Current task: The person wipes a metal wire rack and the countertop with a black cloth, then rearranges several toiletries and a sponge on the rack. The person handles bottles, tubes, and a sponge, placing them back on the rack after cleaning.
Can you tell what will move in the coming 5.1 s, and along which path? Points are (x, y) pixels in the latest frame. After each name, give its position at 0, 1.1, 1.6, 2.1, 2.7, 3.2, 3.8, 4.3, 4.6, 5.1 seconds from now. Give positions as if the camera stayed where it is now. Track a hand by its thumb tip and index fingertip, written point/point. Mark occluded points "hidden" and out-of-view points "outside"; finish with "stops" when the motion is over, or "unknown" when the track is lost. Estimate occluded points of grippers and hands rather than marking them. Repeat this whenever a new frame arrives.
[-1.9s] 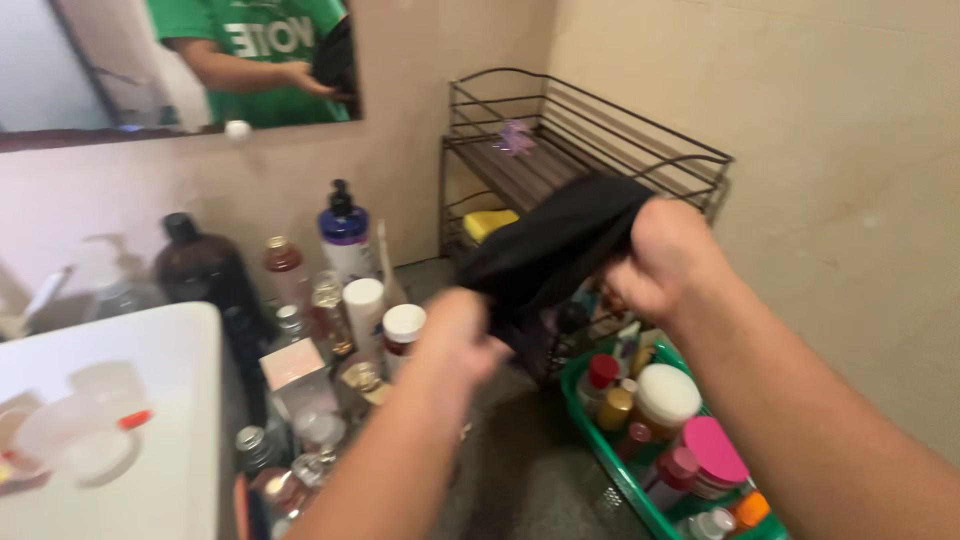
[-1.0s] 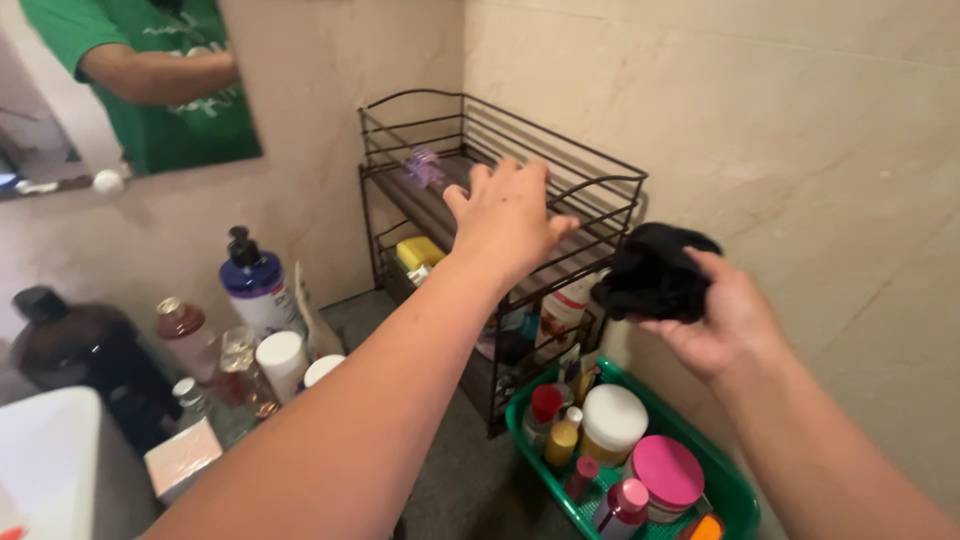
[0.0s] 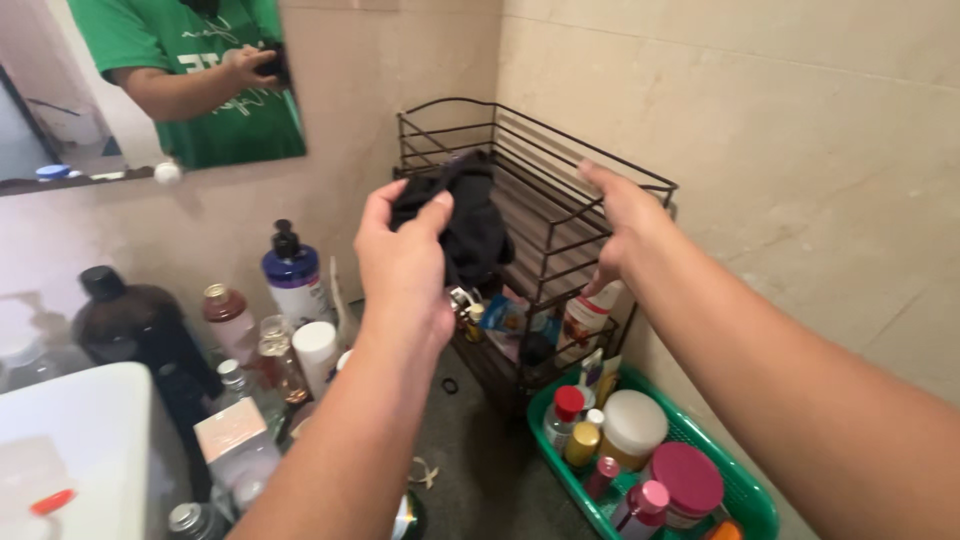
black cloth: (465, 222) (466, 306) (463, 318) (482, 327) (513, 339) (517, 337) (517, 336) (514, 332) (516, 331) (553, 340)
left hand: (447, 196)/(424, 181) (458, 287)/(439, 268) (455, 297)/(437, 277) (474, 311)/(458, 293) (504, 318)/(489, 302) (508, 316)/(492, 302) (507, 318)/(493, 304) (524, 309)/(532, 282) (524, 304)/(534, 280) (537, 310)/(553, 290)
right hand: (582, 166)/(615, 204) (614, 216)/(636, 215) (603, 222)/(628, 210) (654, 285)/(648, 305) (630, 288)/(627, 295) (648, 269)/(636, 283) (659, 281)/(654, 285) (622, 291)/(630, 273) (601, 312)/(606, 292) (606, 309)/(598, 284)

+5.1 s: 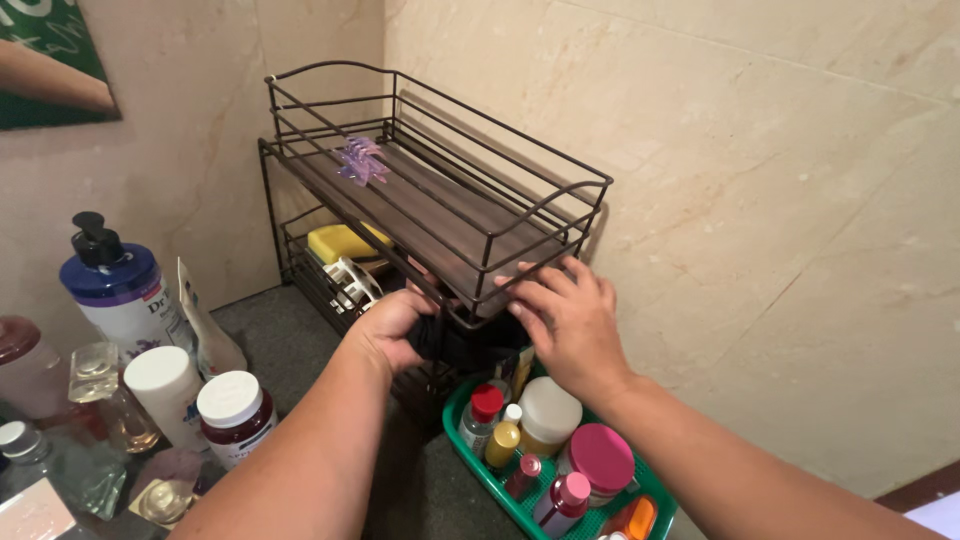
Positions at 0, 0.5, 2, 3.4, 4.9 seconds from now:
black cloth: (458, 339) (413, 340) (364, 410) outside (345, 267)
translucent dark shelf liner: (427, 222) (403, 237) (476, 243) outside (368, 506)
left hand: (438, 307)/(453, 282) (399, 321)/(404, 292) (350, 379)/(352, 345) outside (318, 229)/(177, 185)
right hand: (516, 310)/(505, 281) (543, 318)/(527, 305) (573, 327)/(570, 329) outside (634, 326)/(634, 294)

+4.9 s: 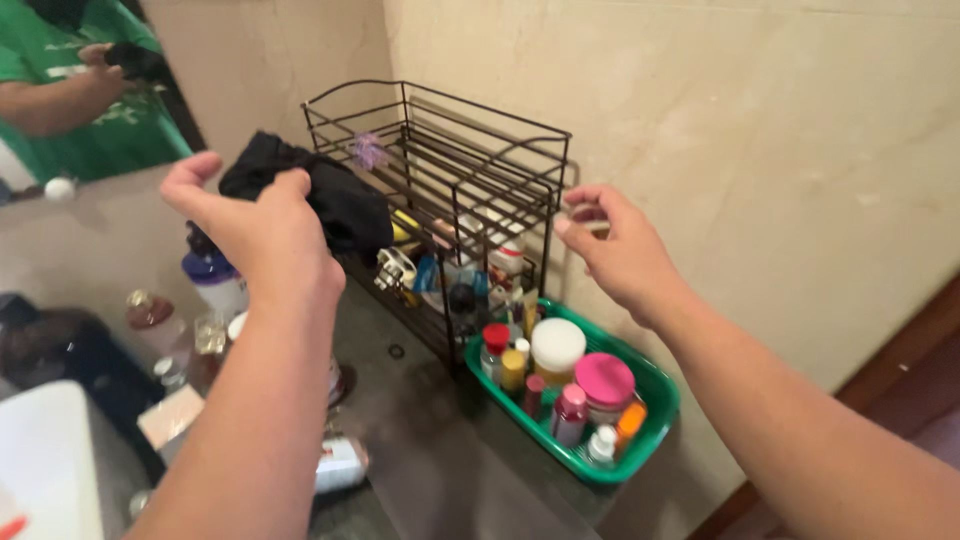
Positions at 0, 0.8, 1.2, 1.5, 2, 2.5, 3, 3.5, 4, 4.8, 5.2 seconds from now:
black cloth: (322, 195) (384, 121) (419, 138) (303, 139) (312, 124) (410, 187) (324, 139) (364, 170) (423, 237) (505, 196) (497, 191)
left hand: (299, 169)/(212, 147) (384, 137)/(379, 114) (427, 150)/(416, 130) (311, 134)/(291, 127) (309, 128)/(296, 108) (410, 204)/(393, 181) (323, 142)/(321, 136) (361, 181)/(362, 165) (413, 224)/(412, 202) (448, 148)/(452, 156) (442, 159)/(444, 167)
right hand: (562, 227)/(568, 206) (460, 154)/(470, 149) (455, 152)/(466, 148) (428, 146)/(433, 141) (429, 176)/(429, 169) (433, 182)/(428, 171) (438, 173)/(400, 129) (434, 177)/(419, 151) (421, 151)/(424, 122) (493, 158)/(504, 151) (486, 212)/(485, 168)

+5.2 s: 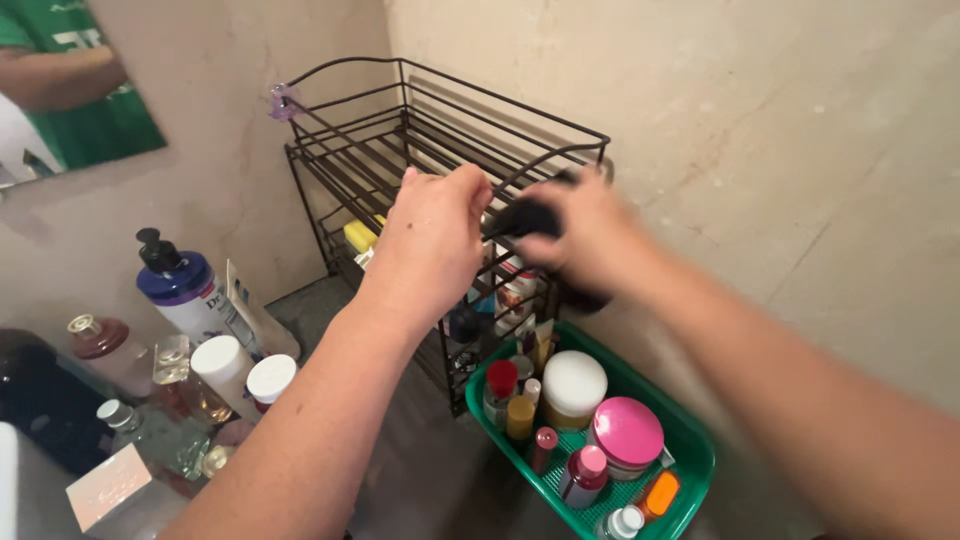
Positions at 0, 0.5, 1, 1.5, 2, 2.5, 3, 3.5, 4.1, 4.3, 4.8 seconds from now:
black cloth: (537, 225) (554, 236) (578, 239) (540, 75) (556, 177) (567, 194) (517, 178) (481, 175) (459, 151) (409, 119) (548, 136)
left hand: (477, 197)/(478, 205) (481, 205)/(485, 204) (476, 202)/(484, 198) (510, 51)/(504, 24) (564, 171)/(575, 168) (580, 199)/(558, 207) (499, 209)/(495, 201) (438, 179)/(448, 170) (437, 147)/(433, 136) (397, 104)/(391, 110) (533, 145)/(540, 119)
right hand: (522, 252)/(523, 195) (532, 245)/(534, 214) (567, 216)/(570, 188) (609, 86)/(650, 4) (592, 166)/(594, 123) (617, 188)/(603, 134) (589, 178)/(580, 120) (546, 172)/(542, 136) (534, 173)/(532, 135) (530, 165)/(530, 133) (530, 180)/(532, 144)

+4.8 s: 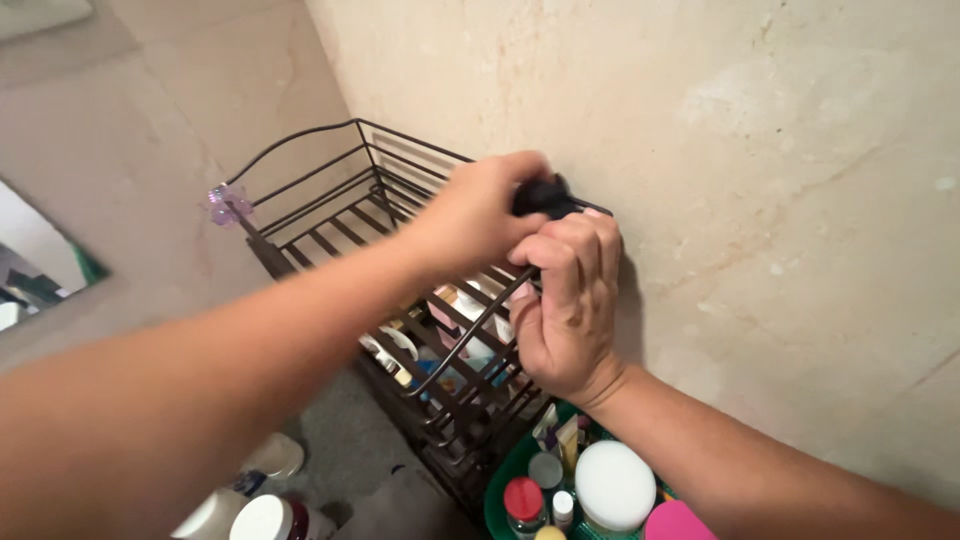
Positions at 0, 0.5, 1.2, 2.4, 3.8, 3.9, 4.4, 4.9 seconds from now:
black cloth: (543, 198) (388, 153) (537, 187) (321, 230) (460, 401) (472, 387) (280, 162) (352, 184)
left hand: (526, 213)/(529, 178) (380, 124)/(357, 103) (533, 204)/(531, 179) (302, 206)/(308, 198) (465, 406)/(469, 402) (458, 378)/(470, 371) (242, 159)/(238, 156) (318, 156)/(322, 142)
right hand: (523, 287)/(517, 249) (527, 270)/(521, 237) (524, 293)/(519, 259) (476, 295)/(460, 311) (487, 316)/(486, 320) (494, 314)/(488, 325) (491, 294)/(485, 304) (482, 294)/(471, 300)

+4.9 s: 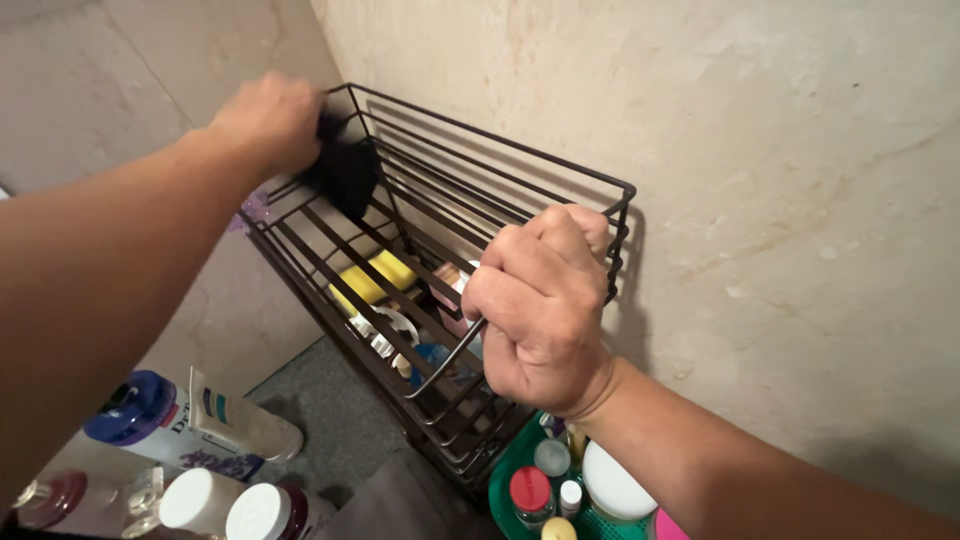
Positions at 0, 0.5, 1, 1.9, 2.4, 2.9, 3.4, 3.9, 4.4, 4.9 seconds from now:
black cloth: (342, 168) (345, 159) (382, 207) (610, 17) (597, 363) (516, 452) outside (336, 282) (312, 268) (367, 419)
left hand: (305, 138)/(309, 122) (321, 130)/(322, 123) (376, 210)/(376, 203) outside (395, 281)/(427, 270) (411, 279)/(430, 266) outside/(251, 469) (358, 300)/(329, 292) (329, 288)/(310, 271) (374, 427)/(360, 384)
right hand: (490, 302)/(479, 311) (486, 298)/(475, 306) (486, 303)/(473, 316) (902, 270)/(786, 145) (610, 392)/(610, 336) (546, 475)/(527, 400) outside (418, 374)/(428, 382) (422, 371)/(441, 370) (427, 365)/(451, 374)

